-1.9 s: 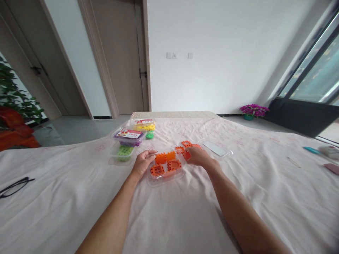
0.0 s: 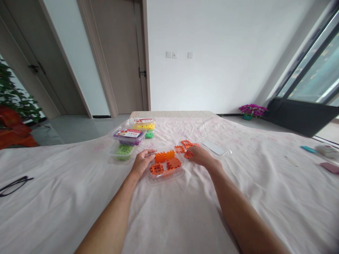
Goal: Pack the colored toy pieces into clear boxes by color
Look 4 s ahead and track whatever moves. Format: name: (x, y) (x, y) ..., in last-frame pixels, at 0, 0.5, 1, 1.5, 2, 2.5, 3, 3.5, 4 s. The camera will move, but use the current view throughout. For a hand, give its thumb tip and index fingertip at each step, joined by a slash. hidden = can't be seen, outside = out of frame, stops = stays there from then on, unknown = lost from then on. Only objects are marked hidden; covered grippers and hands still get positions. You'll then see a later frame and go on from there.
orange square toy tile: (189, 155) (192, 152) (193, 154) (169, 154) (157, 168) stops
right hand: (188, 157)/(187, 157) (196, 149)/(192, 150) (194, 158)/(194, 156) (174, 159)/(163, 148) (165, 165)/(156, 161) (190, 148)/(187, 140) (196, 151)/(194, 148) (194, 153)/(195, 150) (191, 151)/(191, 142)

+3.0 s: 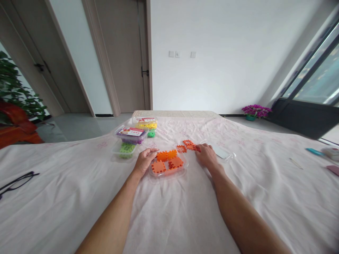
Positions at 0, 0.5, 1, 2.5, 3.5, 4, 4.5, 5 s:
orange square toy tile: (198, 148) (196, 150) (194, 146) (176, 162) (176, 162) (176, 162) hidden hidden
orange square toy tile: (191, 147) (191, 147) (191, 147) (189, 147) (198, 149) (173, 145) (161, 156) (166, 163)
right hand: (198, 150)/(196, 148) (196, 153)/(197, 150) (193, 150)/(194, 141) (191, 151)/(189, 149) (201, 150)/(198, 149) (179, 147)/(177, 145) (165, 153)/(163, 153) (165, 156)/(159, 158)

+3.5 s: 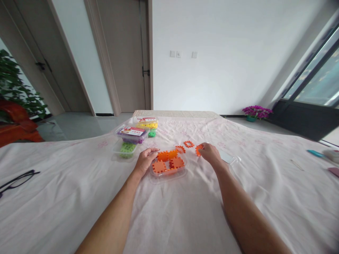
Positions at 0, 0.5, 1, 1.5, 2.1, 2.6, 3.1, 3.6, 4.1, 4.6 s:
orange square toy tile: (199, 150) (175, 145) (162, 156) (167, 163) (177, 163) stops
orange window toy tile: (181, 149) (181, 149) (181, 149) (181, 149) (181, 149) (182, 147) (185, 151) (179, 144) (161, 162) (160, 166)
right hand: (202, 151)/(199, 150) (181, 147)/(178, 145) (166, 153)/(164, 154) (166, 157)/(159, 158) (185, 149)/(181, 144) (184, 147)/(182, 148) (182, 155)/(183, 149) (179, 148)/(178, 140) (165, 168)/(157, 157) (189, 147)/(187, 141)

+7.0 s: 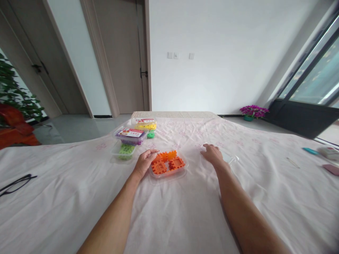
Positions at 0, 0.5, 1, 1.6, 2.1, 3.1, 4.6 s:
clear lid with label: (224, 155) (225, 156) (218, 150) (198, 138) hidden (173, 157) (178, 157)
left hand: (157, 155)/(159, 152) (157, 153)/(159, 152) (158, 153)/(159, 152) (155, 148)/(153, 141) (162, 145)/(161, 142) (155, 152)/(153, 147) (161, 165)/(153, 147)
right hand: (203, 151)/(204, 146) (206, 151)/(204, 149) (205, 145)/(203, 143) (198, 132)/(196, 132) (191, 134)/(189, 135) (186, 153)/(182, 149) (185, 149)/(183, 152)

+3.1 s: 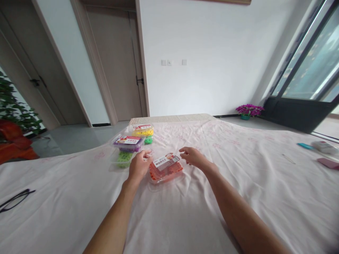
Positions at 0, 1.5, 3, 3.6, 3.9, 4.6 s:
left hand: (152, 158)/(150, 153) (157, 170)/(150, 153) (156, 169)/(150, 155) (156, 169)/(150, 155) (156, 170)/(150, 155) (154, 166)/(148, 155)
right hand: (182, 156)/(179, 153) (181, 153)/(180, 156) (181, 152)/(179, 155) (188, 165)/(179, 159) (188, 165)/(181, 161) (183, 161)/(180, 152)

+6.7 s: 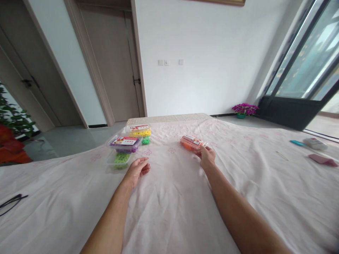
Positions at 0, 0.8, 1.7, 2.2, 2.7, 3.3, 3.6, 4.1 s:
clear box for orange pieces: (192, 145) (214, 145) (217, 146) stops
clear lid with label: (193, 140) (215, 141) stops
clear box of purple pieces: (125, 144) (125, 144) (125, 144) (125, 144) (127, 144) (152, 145) (165, 145) (176, 147)
left hand: (149, 160)/(147, 159) (150, 161)/(149, 159) (153, 163)/(155, 162) (117, 148)/(108, 143) (116, 142)/(112, 143) unknown
right hand: (200, 145)/(201, 145) (217, 147)/(219, 148) (199, 150)/(201, 146) (200, 153)/(197, 149) (198, 153)/(195, 149) (199, 153)/(195, 149) (201, 153)/(198, 148) (173, 159)/(173, 146)

